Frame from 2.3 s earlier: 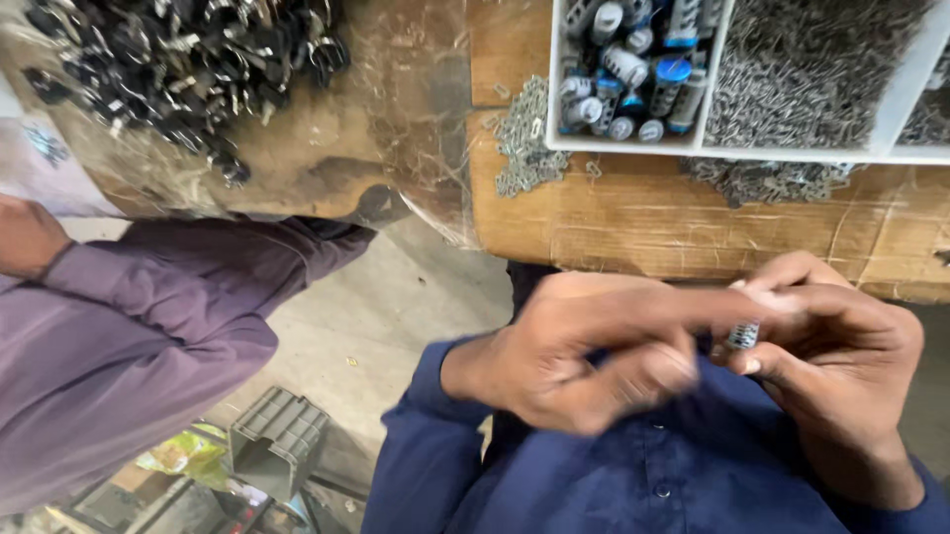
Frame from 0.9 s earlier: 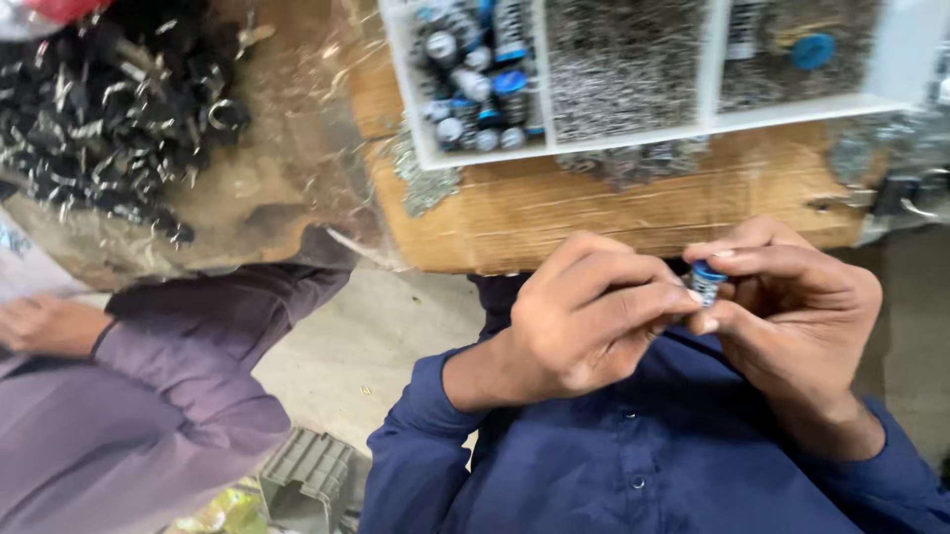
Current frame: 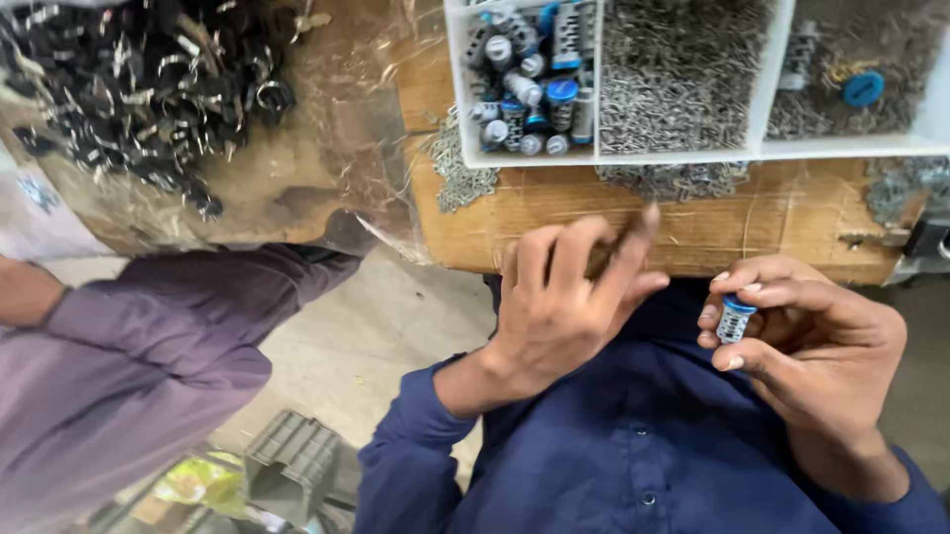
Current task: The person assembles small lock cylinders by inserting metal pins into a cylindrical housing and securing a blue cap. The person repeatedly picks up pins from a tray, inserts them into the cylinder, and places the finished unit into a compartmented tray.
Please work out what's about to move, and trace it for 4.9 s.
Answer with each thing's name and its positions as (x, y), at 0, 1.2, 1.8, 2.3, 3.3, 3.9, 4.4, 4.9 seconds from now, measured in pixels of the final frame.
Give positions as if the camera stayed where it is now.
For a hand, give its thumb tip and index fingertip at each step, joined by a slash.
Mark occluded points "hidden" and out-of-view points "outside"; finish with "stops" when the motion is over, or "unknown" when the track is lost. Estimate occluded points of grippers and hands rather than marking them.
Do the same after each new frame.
silver lock cylinder with blue cap: (733, 319) outside (652, 359) hidden hidden hidden hidden hidden
silver lock cylinder with blue cap: hidden hidden hidden hidden outside outside (775, 6) (747, 10)
black-headed keys on a ring: (917, 242) (947, 279) (629, 319) hidden hidden hidden hidden hidden
left hand: (650, 277)/(647, 227) (901, 283)/(927, 225) (628, 381)/(629, 371) (515, 64)/(492, 31) (671, 34)/outside (666, 38)/outside (716, 1)/outside (706, 18)/outside
right hand: (722, 347)/(743, 293) (906, 315)/(912, 277) (660, 355)/(655, 332) unknown

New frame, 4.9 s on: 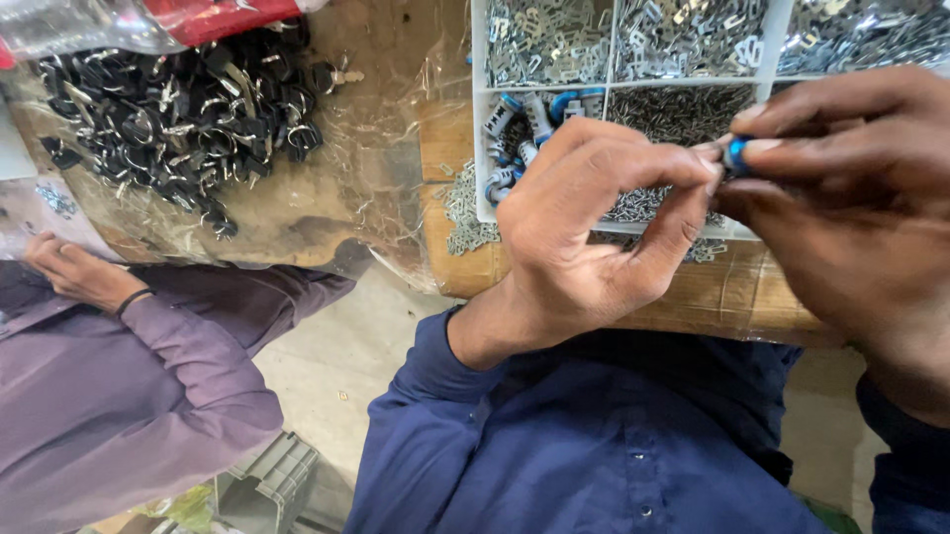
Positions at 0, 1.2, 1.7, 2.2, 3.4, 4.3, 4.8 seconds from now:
silver lock cylinder with blue cap: (733, 157) (731, 147) (734, 150) (734, 142) (745, 139) (714, 163) (756, 140)
left hand: (700, 177)/(693, 161) (689, 165)/(669, 153) (688, 169)/(668, 163) (694, 168)/(678, 140) (690, 168)/(692, 148) (687, 178)/(688, 135) (714, 169)/(700, 159)
right hand: (716, 186)/(769, 154) (724, 169)/(764, 127) (718, 172)/(745, 137) (731, 176)/(752, 121) (732, 173)/(795, 114) (719, 190)/(749, 153) (731, 164)/(800, 120)

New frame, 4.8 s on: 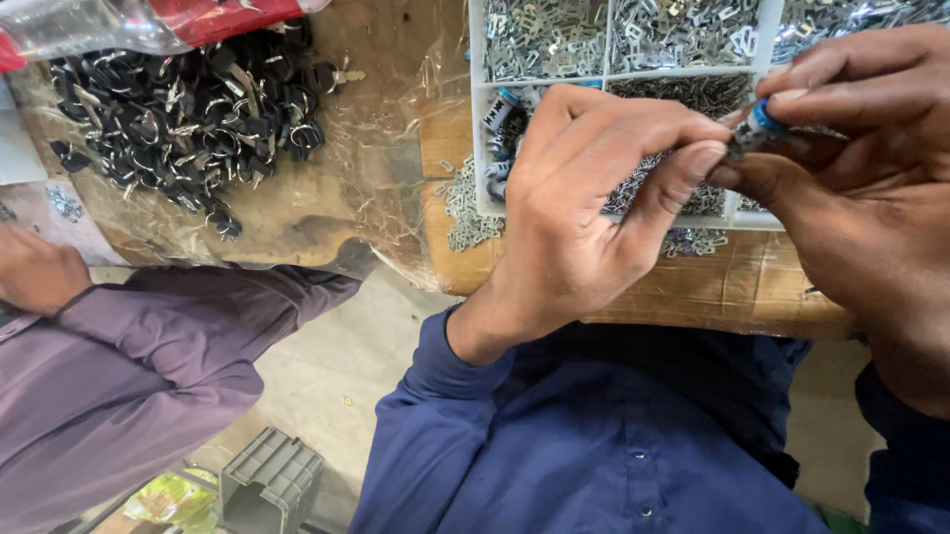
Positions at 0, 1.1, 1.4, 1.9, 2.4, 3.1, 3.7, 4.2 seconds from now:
silver lock cylinder with blue cap: (751, 131) (757, 126) (749, 143) (748, 159) outside (909, 391) outside (848, 401)
left hand: (707, 158)/(693, 148) (714, 156)/(699, 148) (716, 159)/(700, 156) (723, 178)/(707, 164) (868, 279)/(926, 256) (702, 426)/(741, 424) (778, 333)/(815, 314) (668, 348)/(701, 330)
right hand: (727, 155)/(794, 110) (742, 158)/(808, 112) (729, 160)/(786, 125) (723, 175)/(796, 146) outside (896, 422)/(948, 401) (936, 289)/outside (809, 413)/(882, 398)

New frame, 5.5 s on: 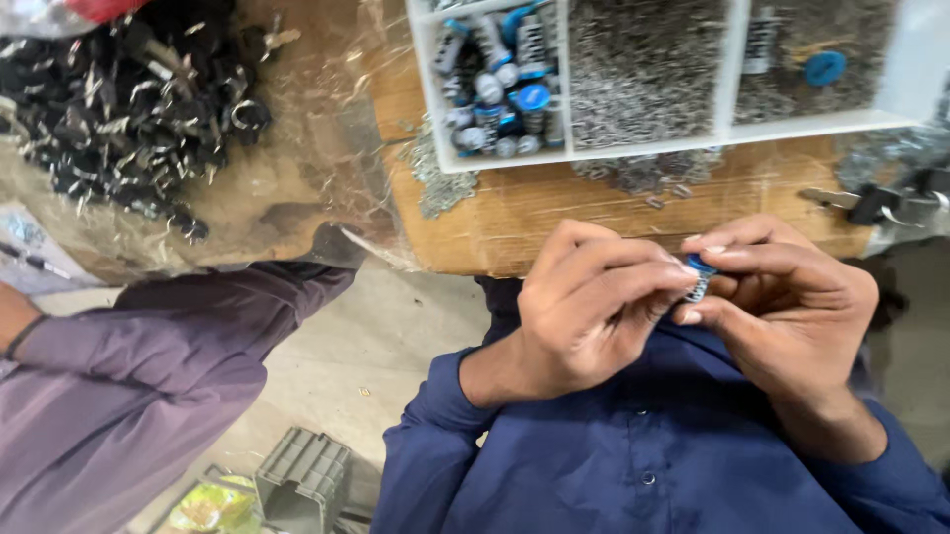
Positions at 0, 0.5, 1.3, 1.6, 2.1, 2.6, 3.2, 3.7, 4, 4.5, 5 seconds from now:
silver lock cylinder with blue cap: (696, 277) (680, 319) (688, 289) (666, 333) (724, 300) (712, 297) (867, 305) (821, 314) (799, 306) (710, 288) (610, 328)
left hand: (678, 286)/(675, 277) (676, 313)/(664, 280) (692, 291)/(682, 279) (681, 330)/(661, 308) (623, 264)/(636, 255) (678, 322)/(721, 306) (785, 205)/(805, 119) (746, 242)/(785, 187) (753, 261)/(762, 191) (686, 306)/(702, 290) (573, 345)/(582, 331)
right hand: (691, 300)/(710, 249) (680, 338)/(685, 296) (680, 311)/(701, 268) (675, 344)/(682, 301) (713, 321)/(739, 280) (708, 329)/(724, 282) (842, 317)/(880, 276) (804, 327)/(837, 286) (781, 326)/(810, 290) (707, 309)/(724, 261) (616, 349)/(613, 309)

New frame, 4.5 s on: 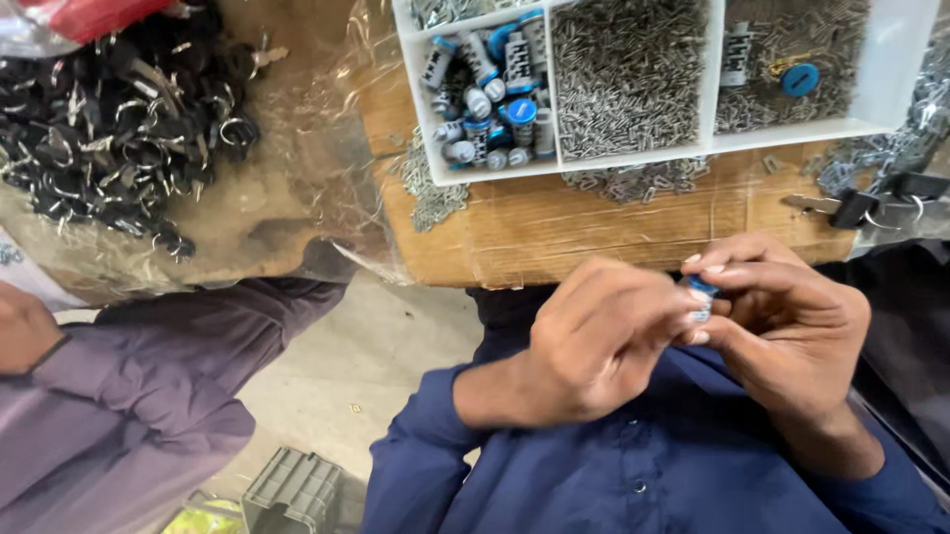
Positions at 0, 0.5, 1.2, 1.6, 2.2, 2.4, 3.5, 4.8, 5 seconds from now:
silver lock cylinder with blue cap: (699, 300) (602, 341) (630, 337) (637, 319) (651, 314) (679, 326) (684, 297) (652, 298) (662, 308)
black-headed keys on a ring: (877, 205) (877, 205) (877, 205) (877, 205) (877, 205) (877, 205) (877, 205) (544, 314) (562, 342)
left hand: (675, 318)/(689, 303) (566, 359)/(575, 345) (525, 273)/(463, 208) (512, 295)/(503, 272) (618, 345)/(639, 326) (653, 327)/(653, 290) (652, 315)/(669, 308) (599, 312)/(570, 299) (615, 343)/(583, 325)
right hand: (697, 320)/(711, 273) (609, 362)/(604, 322) (627, 354)/(632, 312) (637, 338)/(642, 302) (656, 342)/(655, 299) (684, 353)/(689, 313) (680, 324)/(693, 275) (664, 290)/(664, 270) (679, 295)/(678, 283)

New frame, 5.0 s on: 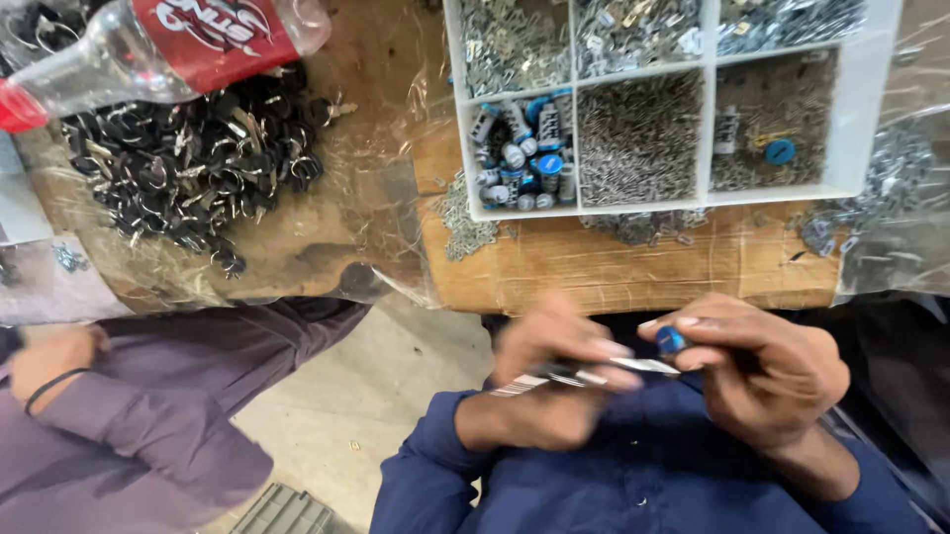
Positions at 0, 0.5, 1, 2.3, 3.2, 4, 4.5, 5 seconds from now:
black-headed keys on a ring: (572, 374) (539, 454) hidden hidden hidden hidden hidden hidden
left hand: (629, 370)/(602, 352) (652, 411)/(675, 403) (490, 150)/(483, 130) (665, 98)/(655, 84) (647, 103)/(645, 81) (645, 129)/(638, 110) (649, 108)/(633, 96) (611, 139)/(590, 107)
right hand: (686, 330)/(686, 318) (717, 404)/(722, 351) (715, 148)/(702, 94) (670, 132)/(692, 73) (687, 120)/(716, 55) (688, 112)/(705, 55) (680, 120)/(711, 67) (691, 119)/(725, 64)

